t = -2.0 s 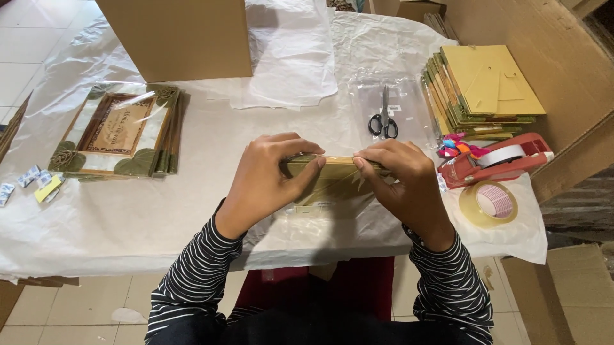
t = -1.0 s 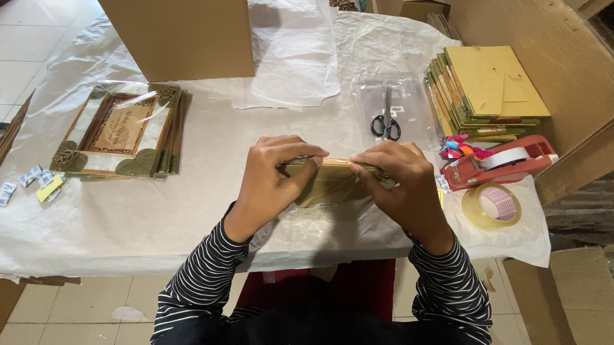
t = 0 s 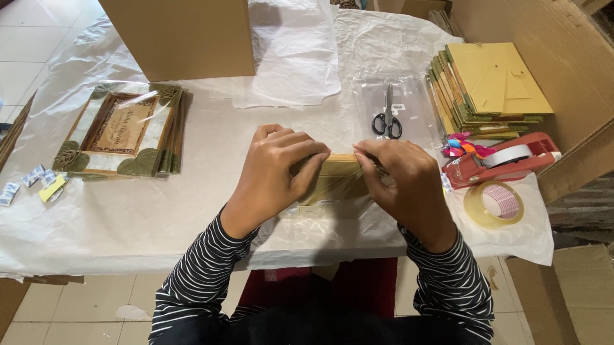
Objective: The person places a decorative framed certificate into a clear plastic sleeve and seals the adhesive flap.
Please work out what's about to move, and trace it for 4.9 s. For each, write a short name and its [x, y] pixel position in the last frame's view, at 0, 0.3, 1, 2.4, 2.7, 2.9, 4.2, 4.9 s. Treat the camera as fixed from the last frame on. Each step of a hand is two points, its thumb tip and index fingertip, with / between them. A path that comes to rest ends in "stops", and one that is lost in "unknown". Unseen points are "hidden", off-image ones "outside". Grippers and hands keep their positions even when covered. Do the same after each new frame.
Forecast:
decorative framed certificate in clear plastic sleeve: [338, 178] [337, 180] [337, 184] [325, 191] [327, 189] [327, 186] [326, 181] [323, 182]
left hand: [322, 157]/[330, 154] [324, 159]/[327, 160] [327, 163]/[327, 164] [313, 184]/[308, 176] [314, 183]/[308, 172] [314, 181]/[308, 169] stops
right hand: [356, 154]/[356, 151] [365, 163]/[359, 157] [366, 169]/[353, 161] [483, 161]/[477, 157] [482, 158]/[478, 157] [485, 157]/[479, 156] [477, 155]/[470, 154] [469, 156]/[459, 156]

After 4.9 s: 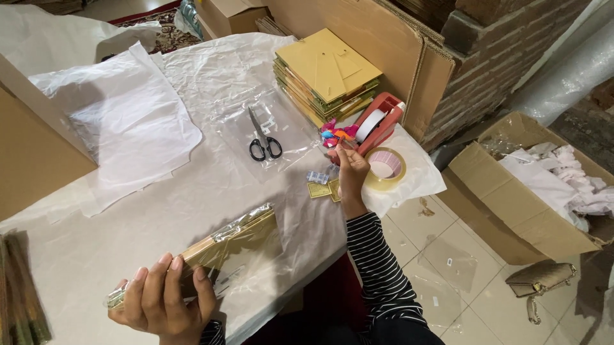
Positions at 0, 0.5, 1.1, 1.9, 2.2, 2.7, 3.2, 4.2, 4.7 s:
decorative framed certificate in clear plastic sleeve: [208, 265] [210, 265] [211, 267] [210, 270] [209, 269] [210, 274] [210, 273] [207, 264] [195, 274]
left hand: [194, 269]/[177, 264] [195, 271]/[178, 264] [196, 271]/[178, 264] [197, 276]/[178, 271] [197, 275]/[179, 269] [200, 278]/[180, 274] [201, 276]/[183, 272] [195, 267]/[180, 254] [199, 285]/[178, 259]
right hand: [338, 147]/[332, 151] [341, 146]/[332, 154] [344, 145]/[332, 157] [343, 144]/[334, 161] [341, 146]/[334, 166] [343, 145]/[334, 160] [344, 145]/[336, 163] [254, 264]/[252, 255] [199, 288]/[201, 275]

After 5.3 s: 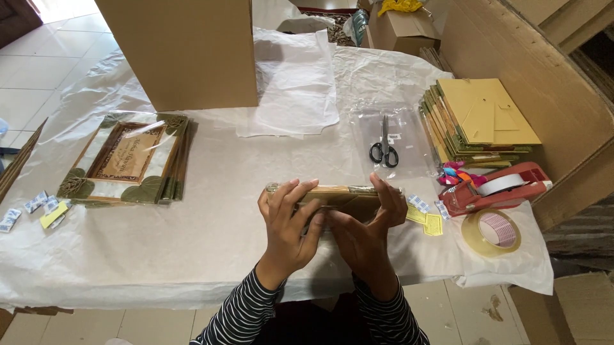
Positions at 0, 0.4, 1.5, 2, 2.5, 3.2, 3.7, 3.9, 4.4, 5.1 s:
left hand: [320, 216]/[324, 202] [319, 214]/[321, 210] [307, 204]/[308, 202] [315, 210]/[315, 208] [324, 214]/[317, 191] [329, 210]/[317, 192] [327, 203]/[317, 193] [327, 203]/[319, 192] [325, 200]/[324, 189] [326, 198]/[324, 188]
right hand: [330, 219]/[328, 212] [327, 222]/[331, 217] [367, 245]/[380, 222] [327, 210]/[332, 196] [346, 206]/[344, 205] [338, 187]/[339, 187] [337, 183]/[336, 184] stops

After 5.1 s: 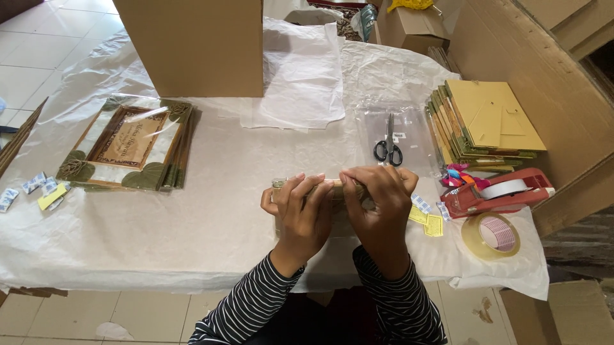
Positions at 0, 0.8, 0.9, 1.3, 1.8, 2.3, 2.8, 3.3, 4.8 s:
decorative framed certificate in clear plastic sleeve: [337, 202] [335, 200] [333, 198] [331, 215] [272, 213] [231, 202] [133, 148] [124, 135] hidden
left hand: [330, 192]/[329, 182] [329, 188]/[327, 175] [329, 186]/[327, 172] [335, 215]/[336, 198] [238, 255]/[227, 225] [217, 239]/[215, 208] [93, 178]/[93, 156] [43, 150]/[42, 146] unknown
right hand: [340, 174]/[342, 175] [341, 174]/[335, 173] [334, 181]/[331, 174] [337, 212]/[348, 200] [319, 249]/[318, 246] [280, 253]/[274, 244] [307, 234]/[312, 219] [308, 231]/[312, 221] [380, 208]/[387, 195]

